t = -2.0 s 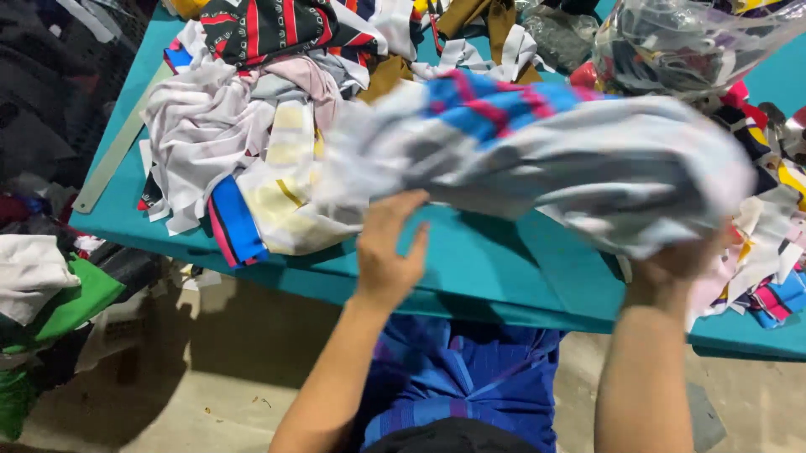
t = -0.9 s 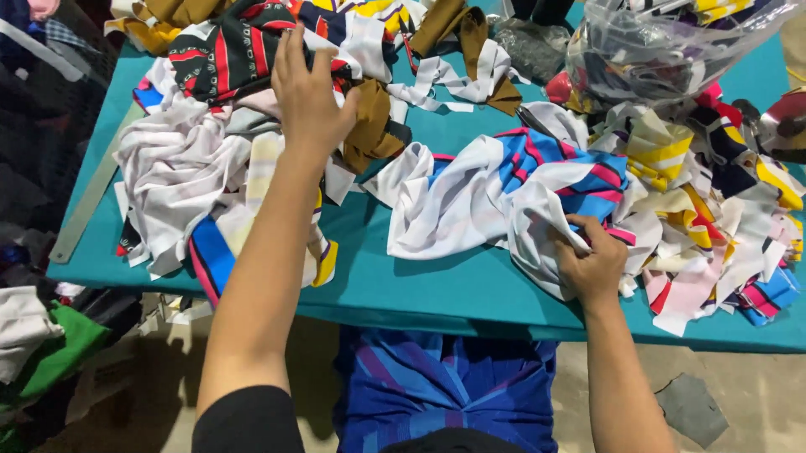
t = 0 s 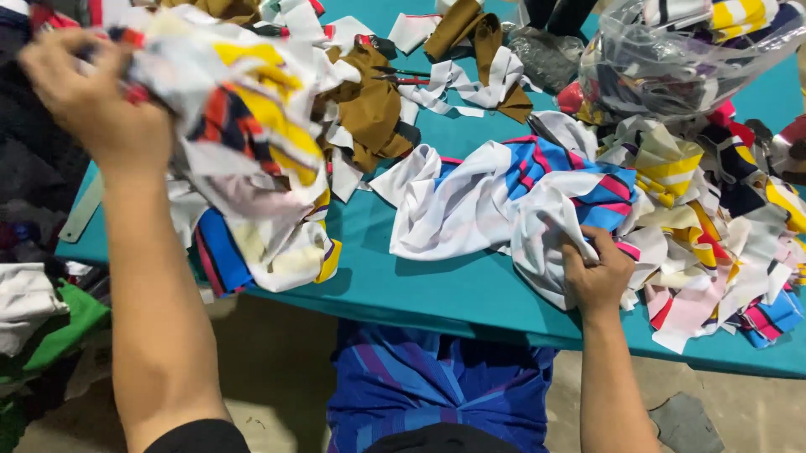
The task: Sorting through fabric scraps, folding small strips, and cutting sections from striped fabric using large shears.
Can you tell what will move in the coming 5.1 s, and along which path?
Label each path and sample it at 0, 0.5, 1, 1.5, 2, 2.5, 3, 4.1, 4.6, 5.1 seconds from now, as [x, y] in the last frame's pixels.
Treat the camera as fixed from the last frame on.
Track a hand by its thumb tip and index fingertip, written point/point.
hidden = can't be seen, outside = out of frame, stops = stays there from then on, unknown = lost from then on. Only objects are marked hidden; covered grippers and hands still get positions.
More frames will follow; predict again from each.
blue and pink striped fabric: [516, 208] [514, 205] [517, 208] [520, 202] [517, 209] [520, 221] [520, 215] [525, 215] [527, 217] [539, 217]
bunch of black, red and yellow patterned fabric: [220, 101] [233, 114] [222, 111] stops
brown fabric scrap: [371, 111] [371, 111] [371, 111] [371, 111] [371, 111] [378, 89] [348, 89] [373, 97] stops
white fabric offcuts: [460, 83] [460, 83] [460, 83] [460, 83] [460, 83] [460, 83] [460, 83] [460, 83] [479, 67] [505, 91]
left hand: [141, 87]/[147, 57] [219, 96]/[219, 86] [368, 169]/[377, 122] [404, 144]/[411, 145] [541, 292]/[549, 287] [398, 130]/[404, 100] [307, 96]/[312, 106] [422, 99]/[410, 79] [457, 44]/[452, 45] [453, 139]/[452, 111]
right hand: [570, 244]/[573, 232] [565, 237]/[573, 230] [565, 238]/[573, 230] [566, 238]/[573, 230] [538, 263]/[557, 218] [552, 250]/[562, 236] [550, 245]/[558, 231] [544, 253]/[557, 235] [546, 251]/[557, 232] [554, 245]/[556, 233]

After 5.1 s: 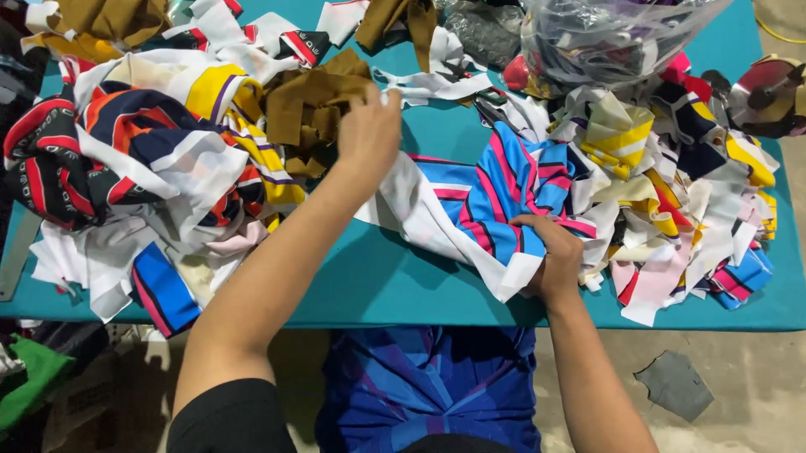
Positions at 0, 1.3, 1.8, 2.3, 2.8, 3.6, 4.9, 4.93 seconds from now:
blue and pink striped fabric: [491, 208] [433, 177] [422, 207] [437, 234] [446, 228] [523, 225] [515, 241] [513, 240]
left hand: [395, 135]/[389, 105] [365, 202]/[363, 193] [443, 311]/[446, 293] [329, 243]/[347, 235] [354, 228]/[335, 182] [366, 211]/[367, 185] [456, 278]/[439, 240] [458, 274]/[430, 229]
right hand: [508, 236]/[509, 223] [445, 305]/[430, 256] [481, 223]/[502, 177] [511, 180]/[516, 165] [540, 185]/[564, 146] [745, 198]/[731, 191] [459, 235]/[457, 196] [461, 228]/[462, 189]

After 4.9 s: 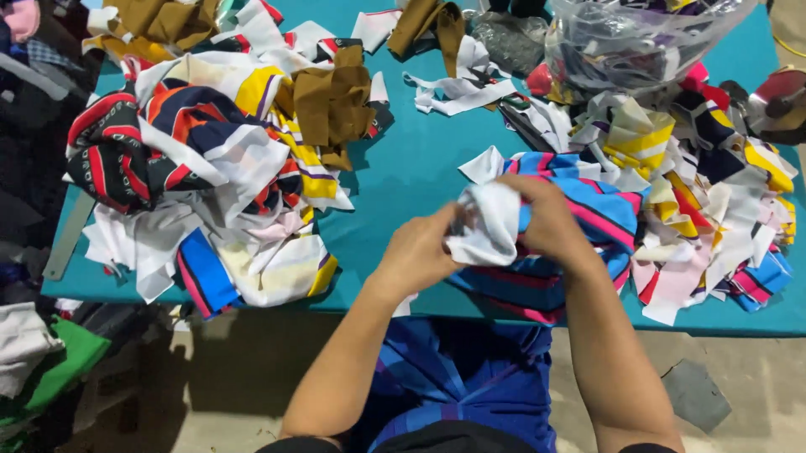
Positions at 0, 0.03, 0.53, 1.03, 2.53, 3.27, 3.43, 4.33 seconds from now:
blue and pink striped fabric: [542, 233] [540, 232] [506, 207] [417, 127] [458, 130] [459, 136] [450, 136] [456, 149]
left hand: [484, 267]/[468, 232] [486, 263]/[459, 221] [430, 237]/[427, 188] [332, 42]/outside [429, 222]/[424, 195] [343, 227]/[352, 221] [380, 258]/[377, 264] [404, 256]/[397, 224]
right hand: [487, 227]/[486, 190] [489, 220]/[492, 183] [561, 160]/[541, 135] [435, 27]/outside [688, 153]/[694, 141] [501, 218]/[524, 190] [523, 199]/[531, 195] [599, 205]/[600, 196]

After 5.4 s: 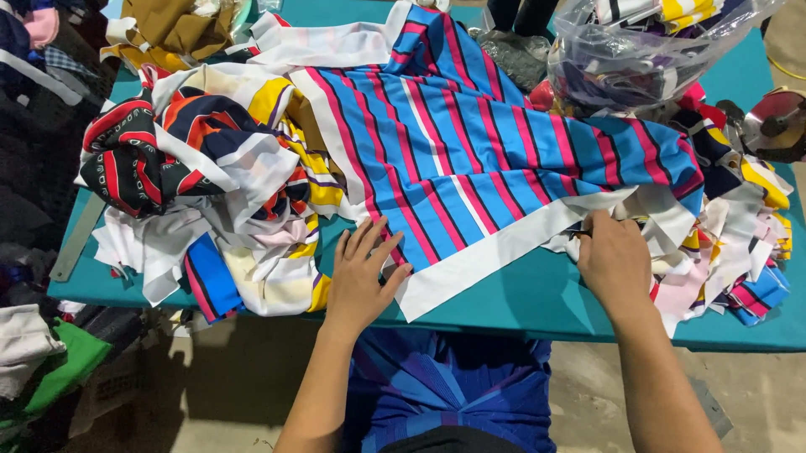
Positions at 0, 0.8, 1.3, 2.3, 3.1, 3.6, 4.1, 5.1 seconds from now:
blue and pink striped fabric: [460, 157] [454, 145] [455, 140] [461, 142] [456, 143] [457, 142] [458, 139] [467, 146]
large black shears: [579, 232] [579, 232] [605, 234] [578, 257] [603, 258] [668, 292] [602, 265] [444, 201]
small white fabric strip: hidden hidden [614, 249] [574, 265] [618, 229] [756, 314] [676, 299] [487, 263]
navy and white fabric scrap: hidden [569, 224] [569, 224] [569, 224] [582, 214] [574, 235] [567, 242] [573, 266]
left hand: [410, 265]/[403, 237] [527, 210]/[532, 180] [530, 214]/[530, 180] [560, 269]/[567, 255] [549, 249]/[558, 213] [526, 199]/[531, 161] [557, 233]/[571, 214] [475, 211]/[456, 207]
right hand: [584, 238]/[592, 225] [580, 252]/[591, 236] [620, 237]/[620, 226] [574, 283]/[567, 234] [621, 248]/[621, 217] [729, 356]/[744, 317] unknown

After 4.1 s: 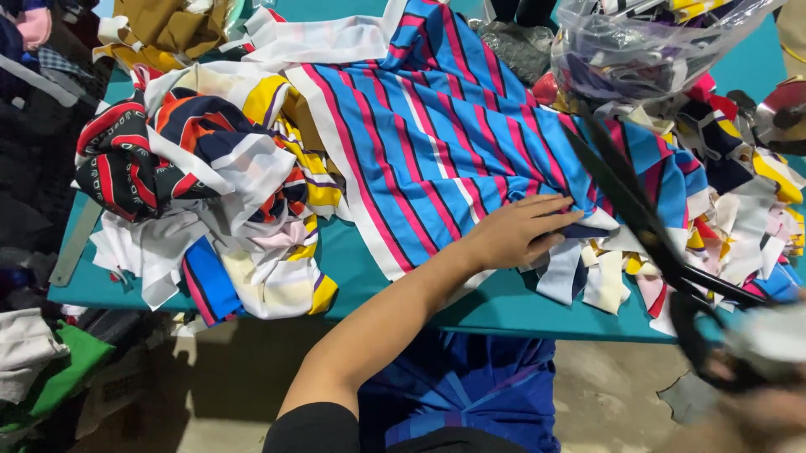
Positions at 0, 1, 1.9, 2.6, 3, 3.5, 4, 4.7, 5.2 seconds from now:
large black shears: [609, 267] [445, 203] [445, 202] [445, 204] [442, 205] stops
small white fabric strip: [686, 301] [489, 268] [509, 263] [527, 271] [543, 256] [516, 253] [499, 264] [494, 266] [518, 255]
navy and white fabric scrap: [573, 249] [557, 323] stops
left hand: [562, 235]/[577, 215] [477, 213]/[458, 208] [477, 216]/[454, 209] stops

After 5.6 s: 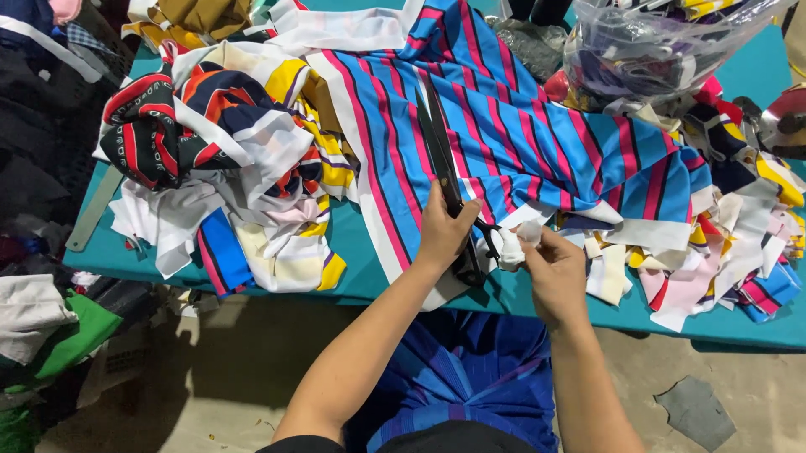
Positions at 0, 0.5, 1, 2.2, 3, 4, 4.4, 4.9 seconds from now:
large black shears: [451, 189] [452, 188] [452, 190] [451, 191] [449, 190] [491, 184] [572, 194] [521, 134]
small white fabric strip: [514, 243] [509, 247] [509, 250] [519, 241] [491, 243] [506, 278] [551, 282] hidden
left hand: [478, 200]/[460, 198] [480, 203]/[462, 199] [483, 205]/[465, 198] [483, 202]/[462, 198] [479, 201]/[461, 202] [514, 214]/[504, 208] [405, 72]/[406, 81] [648, 148]/[631, 158]
right hand: [514, 242]/[513, 236] [516, 246]/[512, 231] [483, 263]/[502, 250] [535, 222]/[552, 214] [694, 300]/[664, 271] [516, 277]/[501, 232] [535, 261]/[538, 240] [505, 228]/[520, 198]

